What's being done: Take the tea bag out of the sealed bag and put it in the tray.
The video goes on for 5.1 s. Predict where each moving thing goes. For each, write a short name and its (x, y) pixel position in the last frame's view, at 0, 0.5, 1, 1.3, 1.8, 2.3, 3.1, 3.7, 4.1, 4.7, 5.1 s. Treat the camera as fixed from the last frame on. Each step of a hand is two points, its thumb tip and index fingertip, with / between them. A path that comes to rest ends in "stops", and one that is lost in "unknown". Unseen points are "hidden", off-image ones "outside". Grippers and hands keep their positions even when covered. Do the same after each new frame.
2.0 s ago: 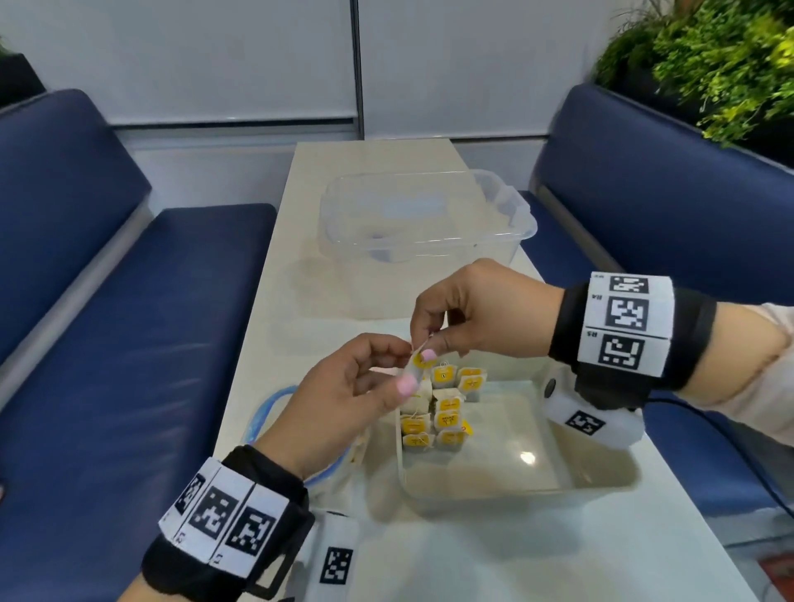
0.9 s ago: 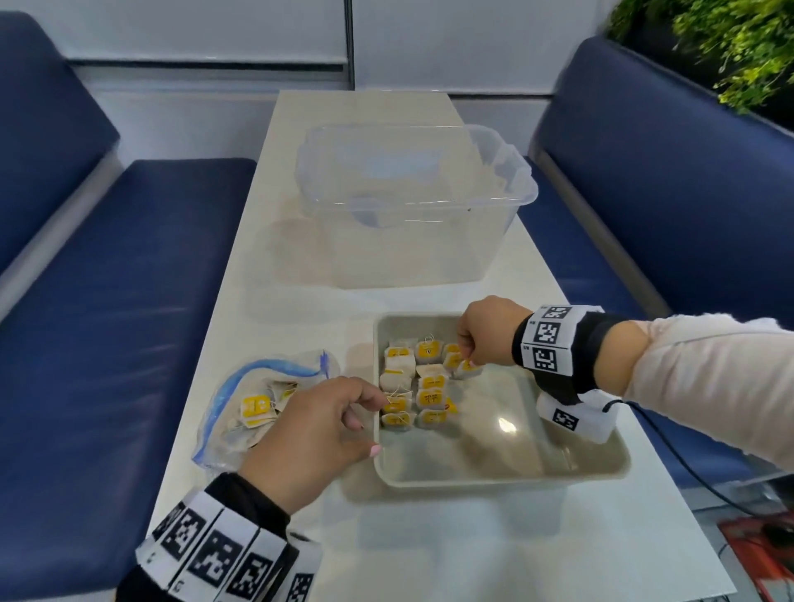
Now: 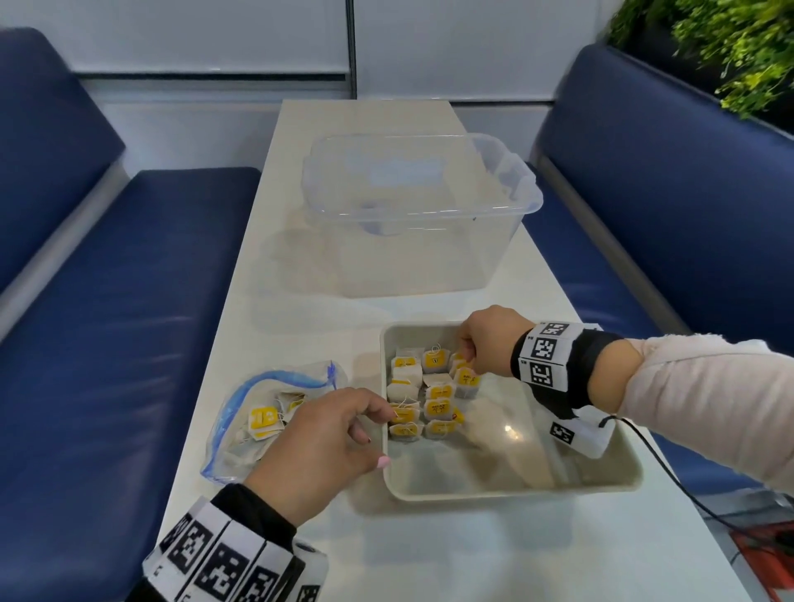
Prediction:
tea bag with yellow tag: (466, 381) (453, 401) stops
tea bag with yellow tag: hidden hidden hidden hidden hidden (271, 396) (243, 357) (314, 338) (448, 350) (461, 371) (462, 369)
tea bag with yellow tag: hidden hidden hidden hidden hidden (266, 406) (234, 370) (263, 367) (282, 381) (302, 390) (313, 389)
left hand: (391, 460)/(400, 423) (241, 411)/(254, 399) (240, 445)/(248, 386) (247, 448)/(257, 397) (256, 442)/(256, 387) (251, 420)/(242, 373) (261, 390)/(275, 346) (294, 380)/(283, 321) (312, 398)/(302, 339) (324, 408)/(325, 352) (332, 407)/(335, 353)
right hand: (473, 356)/(469, 358) (396, 345)/(392, 340) (266, 437)/(279, 417) (264, 436)/(275, 420) (270, 416)/(277, 408) (274, 374)/(281, 386) (246, 335)/(259, 340) (314, 323)/(326, 315) (455, 339)/(455, 334) (481, 378)/(478, 374) (483, 379)/(480, 377)

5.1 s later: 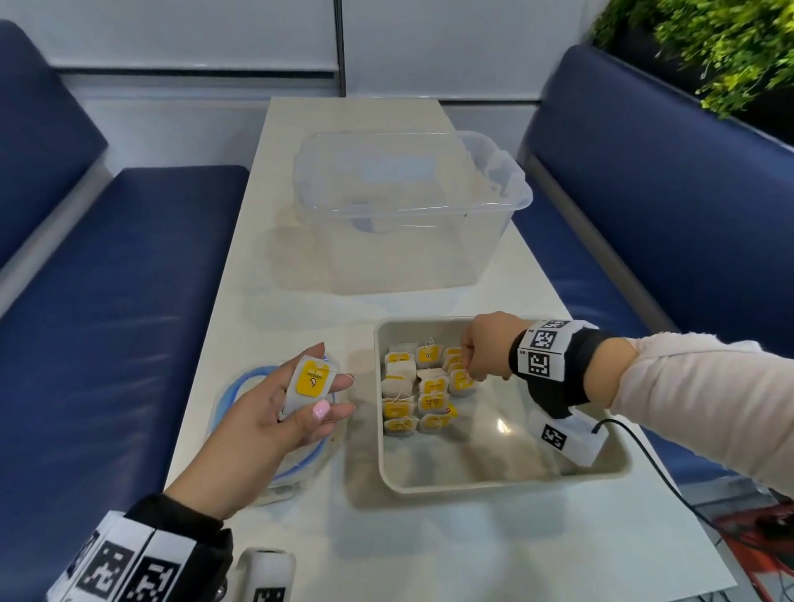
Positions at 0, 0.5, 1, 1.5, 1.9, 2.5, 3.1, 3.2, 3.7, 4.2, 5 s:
tea bag with yellow tag: (462, 382) (462, 382) (462, 382) (462, 426) (470, 427) (477, 429) (468, 420) (469, 420) (484, 388) (471, 376) (483, 385)
tea bag with yellow tag: (309, 384) (310, 388) (319, 386) (330, 408) (358, 428) (368, 422) (376, 431) (376, 426) (424, 375) (421, 375) (376, 421)
left hand: (328, 402)/(331, 348) (330, 407)/(332, 351) (338, 405)/(341, 350) (348, 430)/(354, 379) (369, 443)/(385, 400) (380, 430)/(397, 402) (385, 442)/(406, 417) (387, 435)/(408, 413) (464, 406)/(464, 356) (458, 376)/(456, 375) (409, 436)/(398, 420)
right hand: (476, 372)/(473, 371) (475, 373)/(474, 372) (481, 378)/(478, 370) (484, 430)/(456, 428) (483, 437)/(459, 433) (478, 411)/(482, 398) (486, 421)/(498, 422) (481, 423)/(497, 422) (479, 380)/(491, 371) (474, 362)/(500, 338) (482, 367)/(478, 367)

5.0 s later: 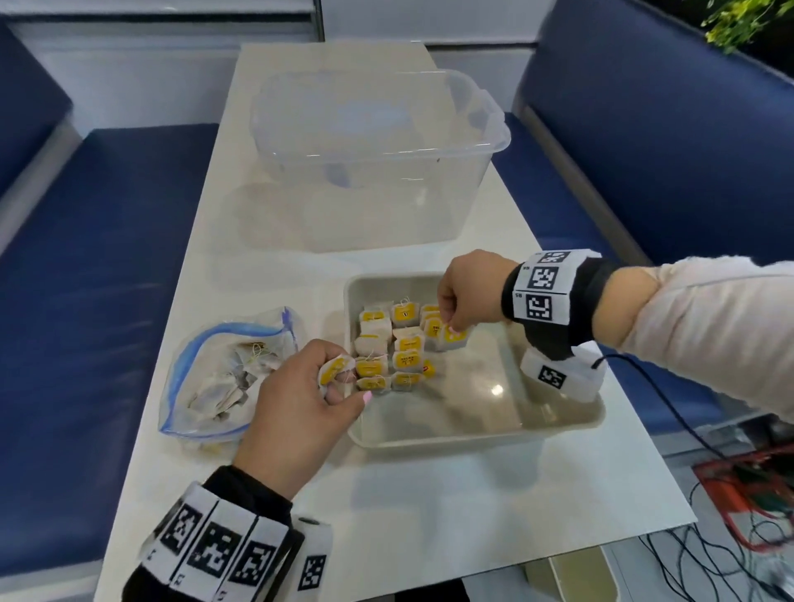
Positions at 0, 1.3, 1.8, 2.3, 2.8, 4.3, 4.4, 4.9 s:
tea bag with yellow tag: (452, 336) (435, 347) (410, 323) stops
tea bag with yellow tag: (334, 372) (323, 366) (346, 322) (405, 333) (438, 362) (435, 352) (435, 350) (432, 343)
left hand: (370, 388)/(356, 371) (347, 370)/(337, 348) (371, 320)/(365, 316) (384, 357)/(350, 313) (365, 406)/(348, 366) (365, 413)/(354, 377) stops
right hand: (451, 319)/(447, 320) (448, 335)/(445, 321) (354, 338)/(355, 296) (405, 319)/(404, 315) (444, 343)/(442, 348) (467, 378)/(440, 372) (467, 377)/(443, 370) (450, 408)/(392, 394)

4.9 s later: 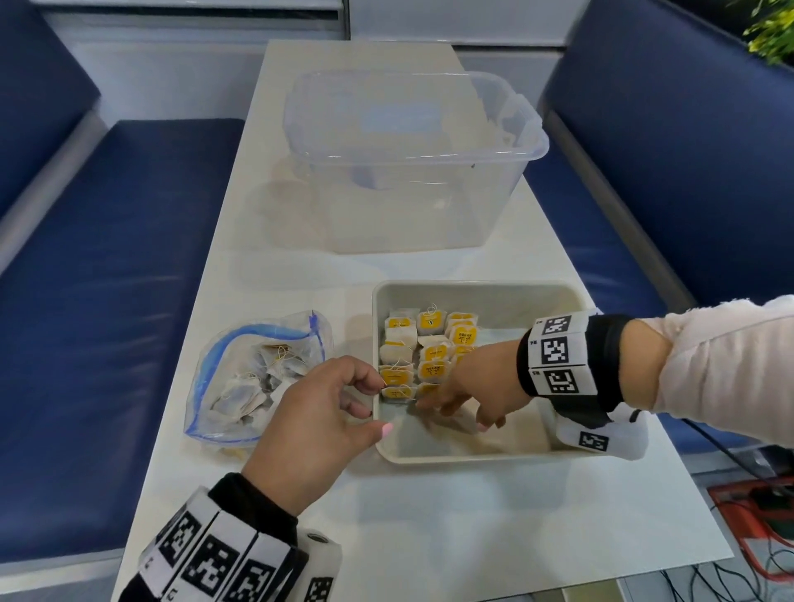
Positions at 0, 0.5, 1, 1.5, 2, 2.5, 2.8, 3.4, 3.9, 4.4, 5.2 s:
tea bag with yellow tag: hidden hidden hidden hidden hidden hidden hidden (234, 368) (223, 329) (279, 306) (493, 302)
tea bag with yellow tag: hidden hidden hidden hidden hidden hidden hidden (210, 380) (181, 339) (231, 315) (283, 326)
tea bag with yellow tag: hidden hidden hidden hidden hidden hidden hidden (217, 379) (198, 343) (250, 323) (306, 344)
left hand: (392, 427)/(384, 390) (392, 427)/(384, 390) (394, 426)/(387, 391) (393, 426)/(389, 394) (237, 369)/(238, 354) (199, 413)/(174, 371) (181, 413)/(156, 371) (171, 413)/(167, 362) (216, 343)/(203, 313) (244, 315)/(258, 293) (304, 346)/(310, 309)
right hand: (477, 422)/(416, 405) (474, 409)/(422, 379) (466, 428)/(399, 411) (456, 424)/(388, 391) (392, 371)/(377, 373) (231, 405)/(228, 386) (236, 410)/(232, 392) (232, 347)/(229, 348) (208, 317)/(230, 309) (276, 294)/(281, 286) (498, 285)/(499, 283)

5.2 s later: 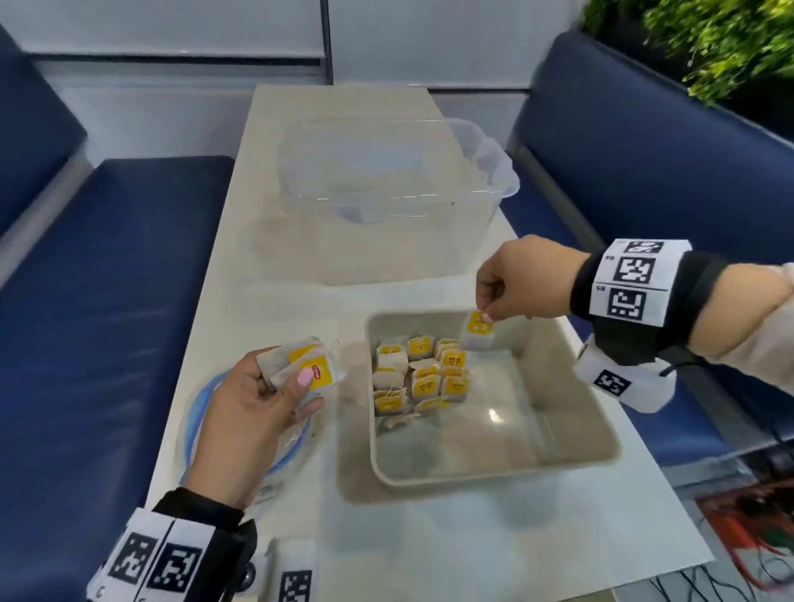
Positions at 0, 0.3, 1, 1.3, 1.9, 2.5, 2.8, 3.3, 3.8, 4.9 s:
tea bag with yellow tag: (478, 328) (492, 348) (477, 345) (475, 345) (476, 352) (476, 352) (476, 352) (476, 352) hidden hidden
tea bag with yellow tag: (288, 359) (292, 365) (309, 378) (315, 379) (357, 337) (479, 272) (538, 284) (526, 314) (504, 353) (485, 353)
tea bag with yellow tag: (309, 375) (314, 383) (328, 397) (332, 400) (372, 360) (497, 287) (561, 298) (596, 318) (623, 333) (600, 343)
left hand: (310, 377)/(310, 341) (318, 379)/(316, 349) (344, 387)/(330, 365) (332, 396)/(335, 369) (373, 357)/(367, 331) (516, 275)/(491, 283) (552, 286)/(557, 280) (524, 309)/(531, 301) (504, 339)/(506, 339) (474, 343)/(467, 340)
right hand: (481, 312)/(482, 311) (494, 326)/(491, 334) (494, 343)/(491, 338) (491, 349)/(487, 340) (495, 346)/(484, 326) (486, 293)/(493, 291) (556, 298)/(573, 295) (593, 322)/(599, 313) (620, 335)/(623, 331) (596, 344)/(606, 338)

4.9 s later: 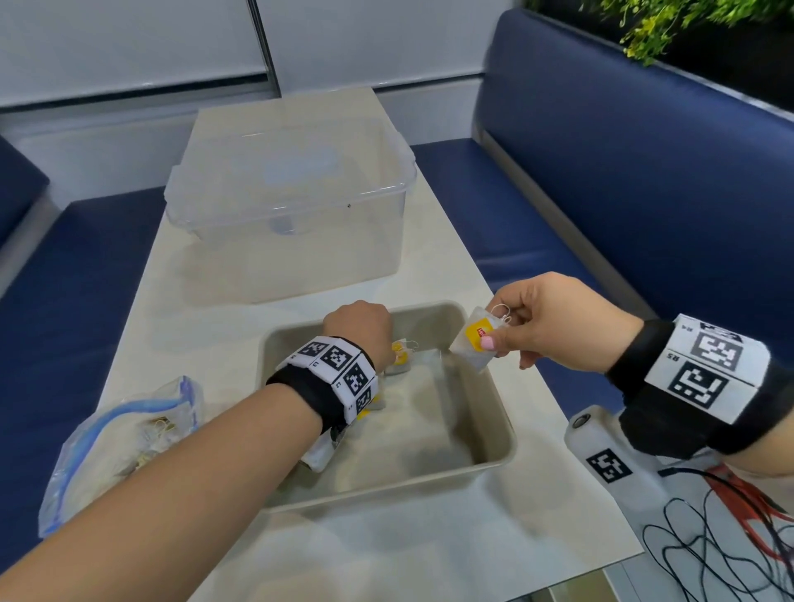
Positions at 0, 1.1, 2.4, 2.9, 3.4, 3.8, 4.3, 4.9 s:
tea bag with yellow tag: (476, 338) (466, 333) (478, 331) (478, 336) (483, 338) (480, 339) (452, 346) (409, 373)
left hand: (384, 347)/(380, 345) (405, 393)/(405, 394) (401, 375)/(402, 379) (374, 336)/(376, 341) (374, 343)/(371, 349) (392, 357)/(393, 339) (459, 325)/(455, 296) (400, 348)/(412, 349)
right hand: (472, 339)/(482, 331) (460, 334)/(472, 320) (473, 332)/(482, 321) (472, 337)/(483, 326) (475, 339)/(487, 330) (474, 340)/(484, 329) (450, 353)/(467, 324) (444, 359)/(454, 322)

